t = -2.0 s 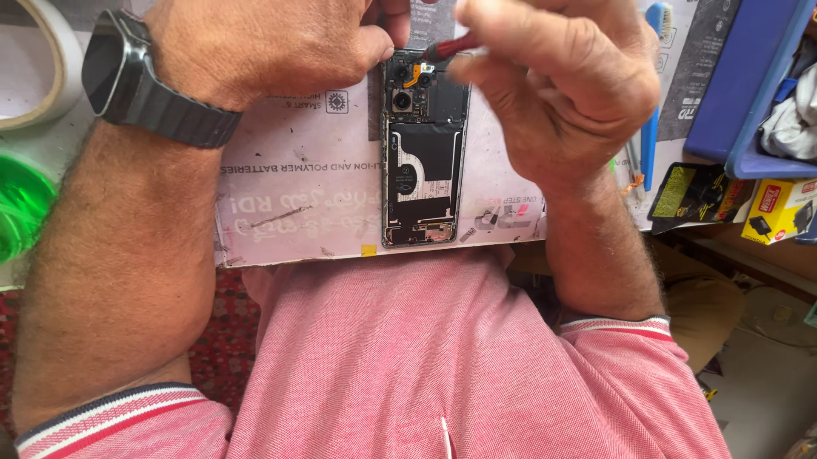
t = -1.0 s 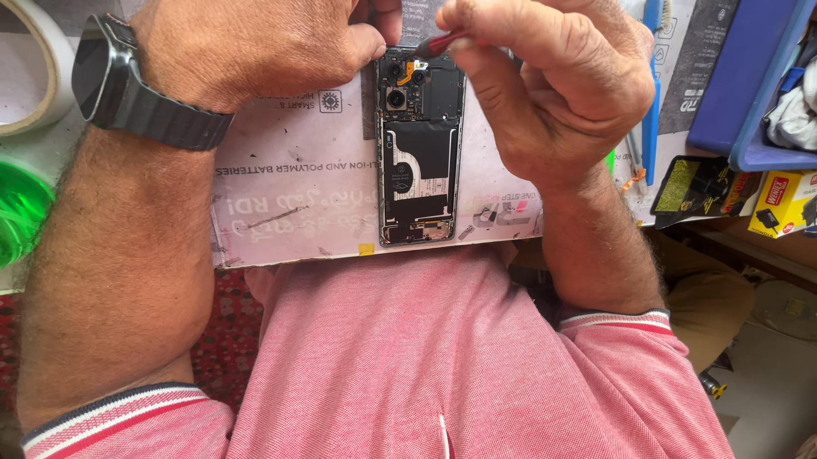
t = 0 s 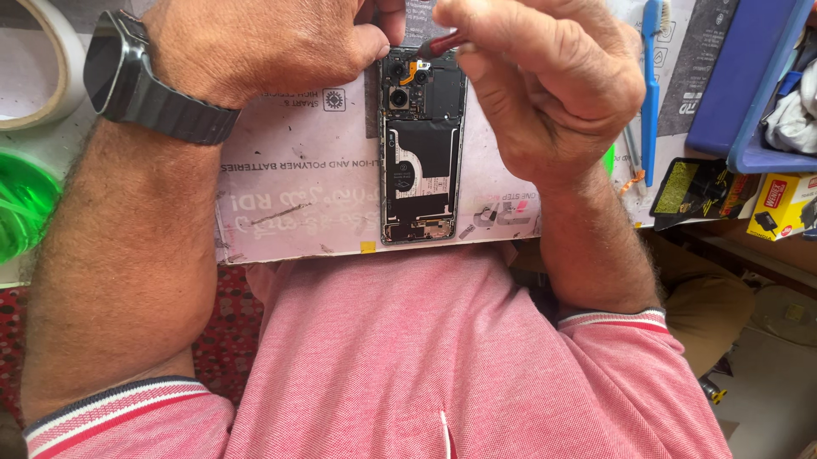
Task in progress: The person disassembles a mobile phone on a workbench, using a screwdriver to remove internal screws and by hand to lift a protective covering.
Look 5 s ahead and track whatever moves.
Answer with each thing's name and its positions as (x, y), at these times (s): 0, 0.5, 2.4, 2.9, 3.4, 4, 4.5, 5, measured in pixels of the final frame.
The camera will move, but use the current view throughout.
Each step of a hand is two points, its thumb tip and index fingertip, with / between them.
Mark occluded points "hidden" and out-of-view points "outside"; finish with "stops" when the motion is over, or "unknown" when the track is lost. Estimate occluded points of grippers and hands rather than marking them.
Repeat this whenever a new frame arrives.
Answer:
red precision screwdriver: (448, 42) (444, 54) (637, 36) (643, 39) (464, 27) (452, 22) (419, 51) (426, 37)
left hand: (384, 42)/(388, 27) (384, 42)/(387, 27) (525, 51)/(535, 11) (474, 13)/outside (368, 21)/(382, 13) (372, 29)/(380, 23) (373, 37)/(379, 26) (376, 39)/(376, 28)
right hand: (456, 42)/(467, 17) (449, 47)/(466, 26) (685, 33)/(712, 25) (694, 41)/(729, 29) (465, 30)/(514, 3) (458, 23)/outside (413, 56)/(446, 23) (432, 31)/(452, 14)

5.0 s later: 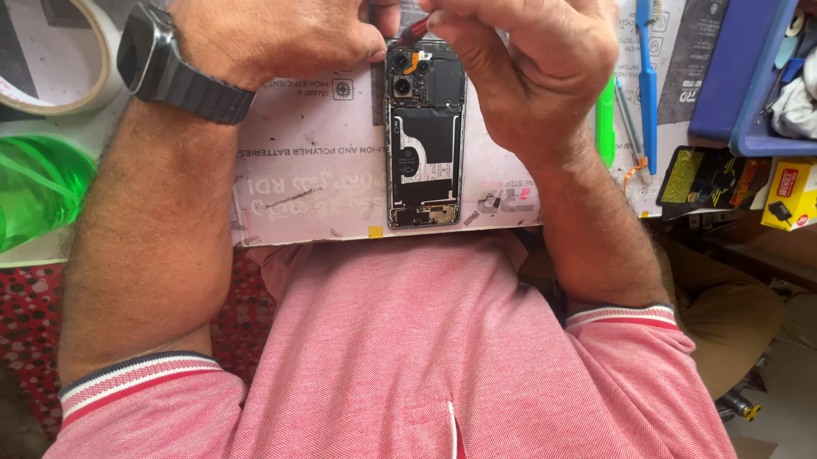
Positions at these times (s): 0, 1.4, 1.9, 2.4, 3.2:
right hand: (428, 21)/(445, 5) (446, 18)/(460, 0) (444, 25)/outside (442, 24)/(451, 0) (430, 28)/(446, 1)

